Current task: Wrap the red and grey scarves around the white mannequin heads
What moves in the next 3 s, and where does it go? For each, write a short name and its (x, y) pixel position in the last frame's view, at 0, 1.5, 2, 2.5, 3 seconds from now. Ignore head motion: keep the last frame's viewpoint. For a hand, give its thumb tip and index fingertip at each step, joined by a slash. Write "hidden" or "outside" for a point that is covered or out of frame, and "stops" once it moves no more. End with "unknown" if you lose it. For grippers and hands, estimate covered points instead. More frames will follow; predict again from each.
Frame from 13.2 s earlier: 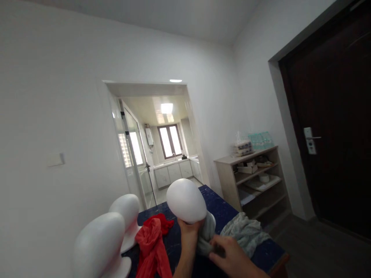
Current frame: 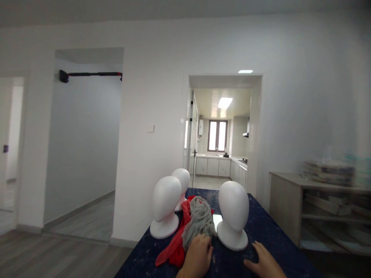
grey scarf: (199, 221) hidden (199, 230) (225, 275) (251, 273)

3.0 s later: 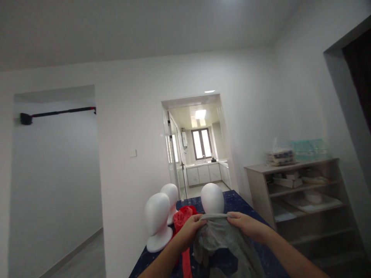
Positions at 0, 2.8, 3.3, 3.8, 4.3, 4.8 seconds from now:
grey scarf: (220, 243) hidden hidden (212, 250) (223, 252) (239, 253)

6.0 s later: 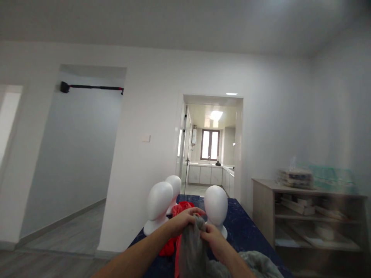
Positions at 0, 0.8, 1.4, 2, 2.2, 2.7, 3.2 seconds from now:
grey scarf: (195, 251) (203, 239) (226, 261) (226, 229) (235, 221) (236, 199) (229, 229)
left hand: (197, 226)/(204, 215) (201, 210)/(204, 210) (216, 229)/(220, 231) (220, 155)/(226, 157) (203, 133)/(211, 132) (194, 123)/(200, 122) (232, 162)/(234, 163)

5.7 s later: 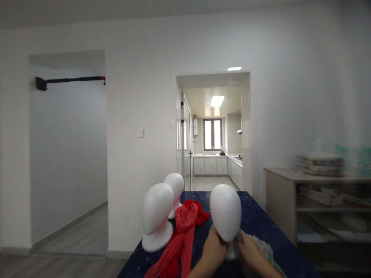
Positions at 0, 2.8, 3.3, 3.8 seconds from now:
white mannequin head: (225, 214) (232, 256) stops
grey scarf: (258, 253) (253, 272) (219, 269) (204, 260)
left hand: (225, 245)/(224, 230) (212, 250)/(210, 243) (200, 259)/(206, 245) (199, 248)/(197, 245)

